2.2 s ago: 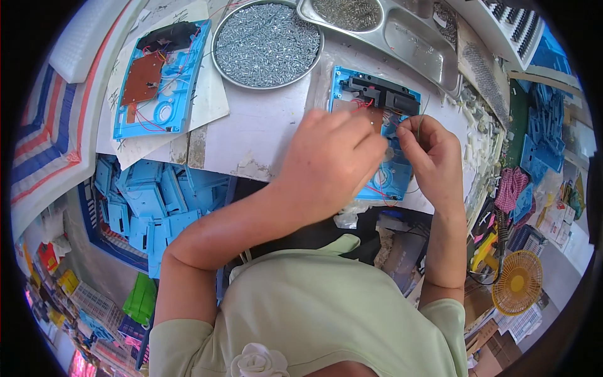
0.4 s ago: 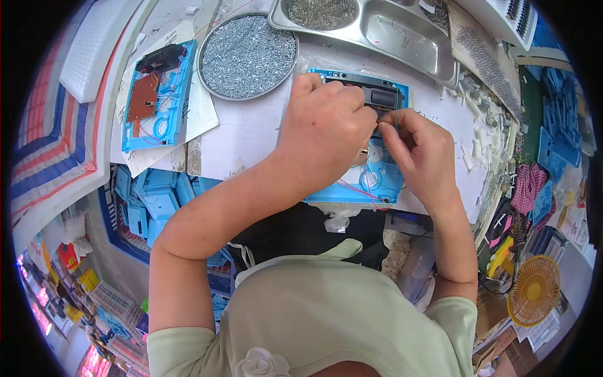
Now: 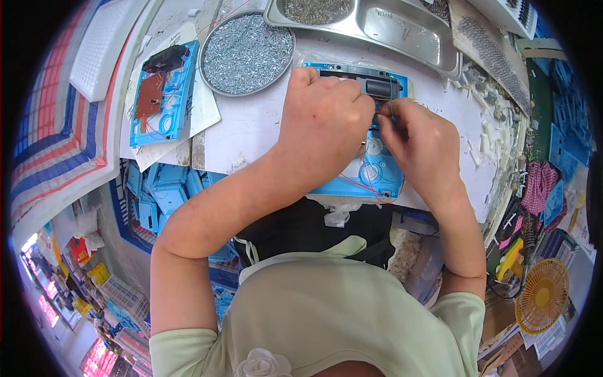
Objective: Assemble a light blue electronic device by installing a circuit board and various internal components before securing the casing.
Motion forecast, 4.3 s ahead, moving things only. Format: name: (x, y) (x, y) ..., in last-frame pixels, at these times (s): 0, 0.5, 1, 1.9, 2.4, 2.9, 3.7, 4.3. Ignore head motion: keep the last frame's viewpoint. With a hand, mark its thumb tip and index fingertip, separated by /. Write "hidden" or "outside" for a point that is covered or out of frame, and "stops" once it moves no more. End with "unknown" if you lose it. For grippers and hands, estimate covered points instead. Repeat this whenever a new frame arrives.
long red and green wires: hidden hidden hidden hidden hidden hidden (371, 203) (309, 204)
left hand: (366, 114)/(363, 112) (358, 117)/(362, 109) (357, 124)/(363, 114) (343, 144)/(354, 127) (340, 140)/(352, 129) (338, 139)/(350, 128) (340, 221)/(351, 212) (298, 218)/(295, 219)
right hand: (382, 119)/(389, 114) (377, 114)/(385, 108) (380, 117)/(385, 109) (379, 121)/(380, 113) (391, 138)/(381, 126) (398, 134)/(387, 122) (365, 216)/(372, 168) (316, 204)/(316, 171)

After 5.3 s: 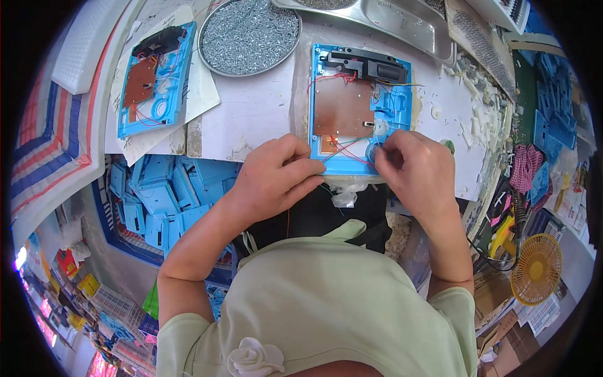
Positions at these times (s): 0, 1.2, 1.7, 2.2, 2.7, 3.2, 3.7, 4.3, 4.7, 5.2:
left hand: (313, 182)/(318, 168) (318, 183)/(322, 168) (315, 183)/(322, 168) (316, 183)/(323, 168) (317, 181)/(323, 166) (317, 181)/(324, 165) (316, 180)/(324, 167) (305, 185)/(317, 170) (309, 185)/(318, 173) (300, 188)/(312, 177)
right hand: (381, 151)/(390, 153) (370, 141)/(385, 136) (371, 141)/(378, 135) (382, 150)/(372, 134) (372, 140)/(364, 126) (372, 138)/(372, 128) (401, 114)/(405, 111) (455, 106)/(456, 101) unknown

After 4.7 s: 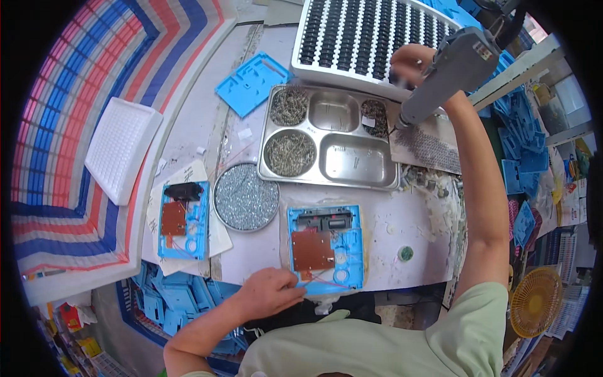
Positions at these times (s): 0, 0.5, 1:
small black round part: hidden (445, 92) (424, 194)
right hand: (399, 64)/(398, 58) (437, 88)/(437, 84) (423, 195)/(422, 179)

